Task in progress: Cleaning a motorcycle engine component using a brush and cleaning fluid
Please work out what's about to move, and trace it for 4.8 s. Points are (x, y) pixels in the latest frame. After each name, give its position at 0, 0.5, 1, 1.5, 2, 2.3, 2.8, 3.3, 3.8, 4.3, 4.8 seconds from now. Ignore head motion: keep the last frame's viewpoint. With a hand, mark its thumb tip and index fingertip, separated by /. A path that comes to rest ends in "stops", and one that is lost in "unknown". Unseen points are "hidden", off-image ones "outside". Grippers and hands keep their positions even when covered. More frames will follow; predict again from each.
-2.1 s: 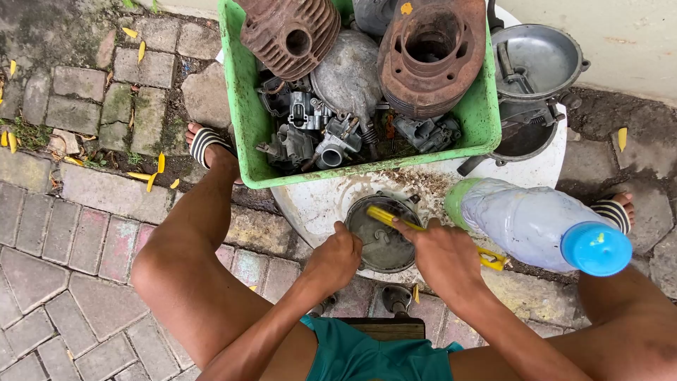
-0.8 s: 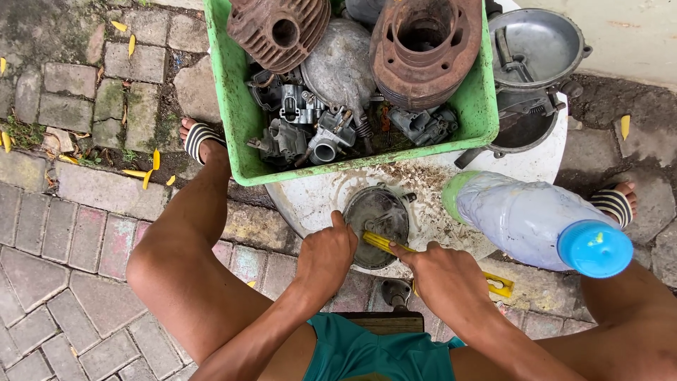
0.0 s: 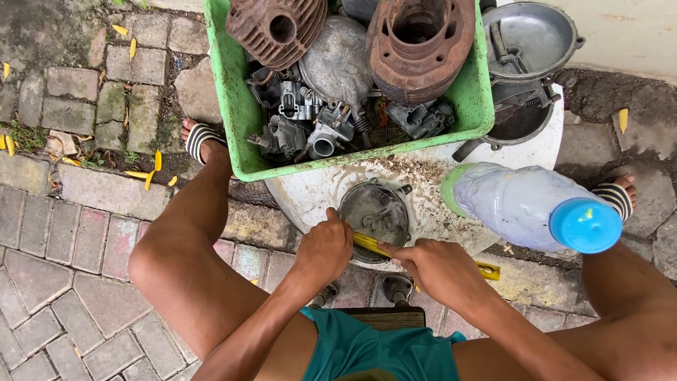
round gray metal engine cover: (374, 221) (366, 232) (371, 233) (367, 232) (360, 243) (353, 230) (363, 231) (368, 225) (379, 214) (385, 212) (386, 214)
yellow-handled wire brush: (425, 256) (438, 263) (411, 256) (408, 233) (383, 231) (387, 231) (391, 243) (417, 261) (445, 258) (448, 262) (434, 273)
left hand: (348, 229)/(334, 223) (347, 230)/(329, 243) (371, 207)/(378, 180) (365, 211)/(357, 165) (327, 230)/(340, 193) (337, 245)/(350, 207) (336, 231)/(333, 239) (345, 220)/(335, 214) (366, 222)/(346, 204) (361, 243)/(353, 217) (358, 240)/(356, 213)
right hand: (401, 259)/(392, 258) (417, 271)/(404, 236) (384, 257)/(409, 239) (398, 234)/(403, 213) (375, 244)/(371, 217) (394, 233)/(367, 214) (370, 251)/(365, 222) (401, 266)/(378, 242) (426, 263)/(405, 233) (445, 269)/(415, 240) (418, 277)/(395, 243)

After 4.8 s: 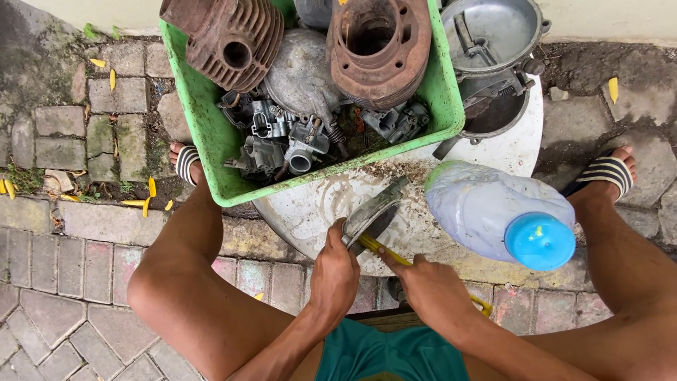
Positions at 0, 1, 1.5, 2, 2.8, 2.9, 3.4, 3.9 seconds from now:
yellow-handled wire brush: (425, 275) (433, 263) (420, 248) (409, 258) (427, 265) (437, 259) (434, 263) (429, 261)
left hand: (345, 249)/(341, 222) (337, 240)/(329, 218) (332, 225)/(360, 236) (341, 232)/(362, 242) (348, 242)/(353, 237) (350, 240)/(355, 233) stops
right hand: (409, 281)/(383, 248) (410, 261)/(390, 238) (398, 246)/(380, 230) (385, 253)/(375, 246) (396, 262)/(385, 263) (409, 259)/(397, 255) (403, 260)/(395, 258) (408, 261)/(389, 255)

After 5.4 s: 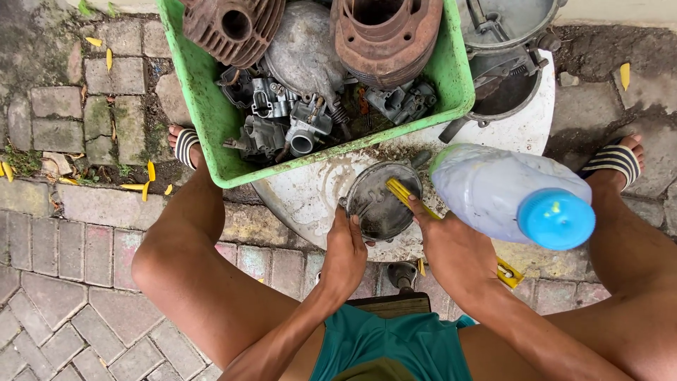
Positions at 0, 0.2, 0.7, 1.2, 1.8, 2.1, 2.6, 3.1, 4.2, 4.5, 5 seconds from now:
yellow-handled wire brush: (454, 232) (449, 230) (443, 243) (444, 248) (453, 249) (453, 245) (451, 233) (437, 235) (440, 230) (444, 232) (425, 250)
left hand: (353, 220)/(346, 206) (352, 222)/(347, 207) (351, 222)/(352, 212) (359, 220)/(362, 229) (356, 217)/(362, 224) (357, 219)/(363, 234) (362, 224)/(355, 215) (361, 220)/(352, 211) (360, 223)/(366, 221) (359, 225)/(366, 220) (360, 231)/(359, 221)
right hand: (425, 223)/(416, 205) (420, 222)/(407, 214) (427, 239)/(409, 219) (432, 249)/(409, 212) (444, 252)/(414, 217) (425, 240)/(412, 219) (423, 228)/(415, 217) (411, 232)/(397, 221) (415, 228)/(401, 214) (421, 229)/(410, 220) (413, 245)/(395, 218)

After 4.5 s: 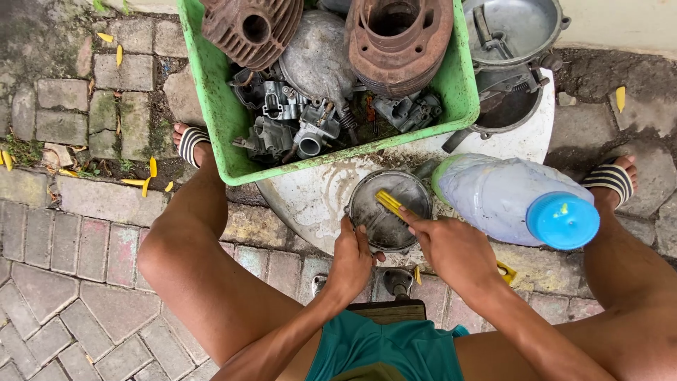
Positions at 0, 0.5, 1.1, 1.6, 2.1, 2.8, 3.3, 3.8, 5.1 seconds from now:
yellow-handled wire brush: (445, 236) (426, 253) (417, 258) (419, 260) (420, 255) (419, 253) (420, 261) (419, 254) (423, 262)
left hand: (362, 227)/(368, 223) (362, 233)/(360, 223) (363, 220)/(362, 213) (368, 233)/(357, 220) (367, 228)/(356, 214) stops
right hand: (422, 232)/(412, 224) (414, 248)/(398, 222) (406, 253)/(399, 211) (405, 251)/(400, 227) (404, 247)/(400, 217) (406, 245)/(399, 219) (405, 250)/(398, 226) (403, 243)/(400, 213) (405, 251)/(398, 225)

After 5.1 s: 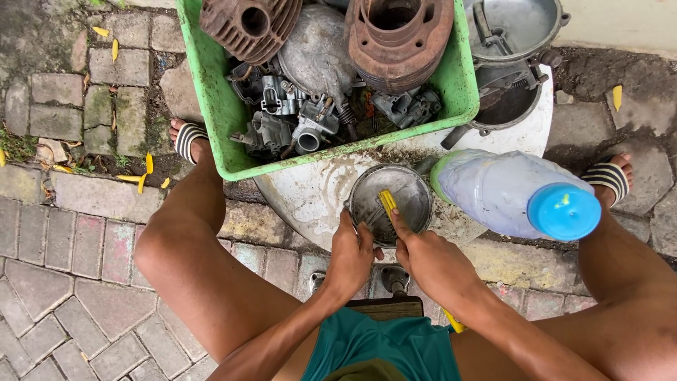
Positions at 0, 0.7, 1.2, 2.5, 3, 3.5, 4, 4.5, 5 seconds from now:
round gray metal engine cover: (390, 204) (391, 204) (390, 203) (389, 203) (372, 203) (344, 223) (344, 220) (346, 210) (349, 212)
yellow-handled wire brush: (421, 260) (427, 252) (434, 260) (425, 243) (426, 231) (405, 229) (400, 231) (398, 237) (394, 247)
left hand: (364, 232)/(350, 214) (367, 232)/(350, 212) (365, 229)/(350, 210) (361, 225)/(367, 220) (341, 220)/(338, 208) (306, 221)/(316, 220) (308, 211)/(314, 217) (319, 203)/(317, 195) (335, 200)/(326, 180)
right hand: (403, 249)/(396, 223) (401, 235)/(396, 210) (411, 247)/(401, 214) (403, 244)/(398, 197) (409, 233)/(409, 198) (394, 237)/(394, 216) (389, 240)/(392, 227) (384, 242)/(391, 236) (374, 251)/(384, 247)

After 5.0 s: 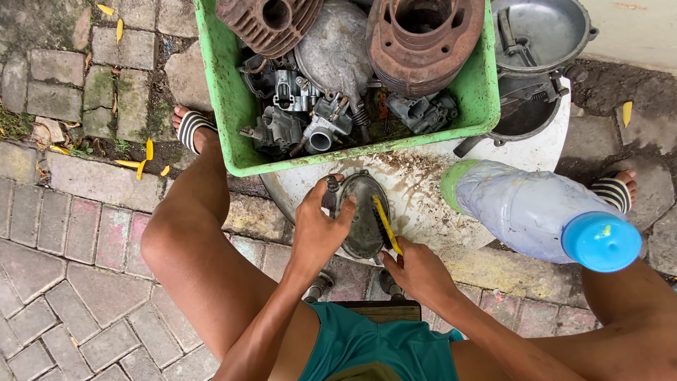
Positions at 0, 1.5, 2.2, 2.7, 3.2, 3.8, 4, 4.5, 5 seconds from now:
round gray metal engine cover: (360, 216) (363, 215) (369, 216) (374, 219) stops
yellow-handled wire brush: (401, 253) (434, 244) (440, 258) (449, 247) (448, 261) (454, 252) (447, 249) (445, 255) (439, 253)
left hand: (347, 203)/(338, 182) (342, 192)/(337, 176) (352, 206)/(346, 176) (364, 213)/(353, 182) (361, 211)/(353, 178) (361, 219)/(353, 187) (358, 214)/(349, 184) (354, 212)/(345, 185) (362, 211)/(351, 182)
right hand: (381, 256)/(391, 252) (408, 241)/(396, 227) (414, 262)/(403, 256) (432, 249)/(418, 243) (427, 265)/(411, 265) (439, 252)/(428, 263) (438, 246)/(408, 237) (425, 260)/(413, 251) (418, 252)/(408, 245)

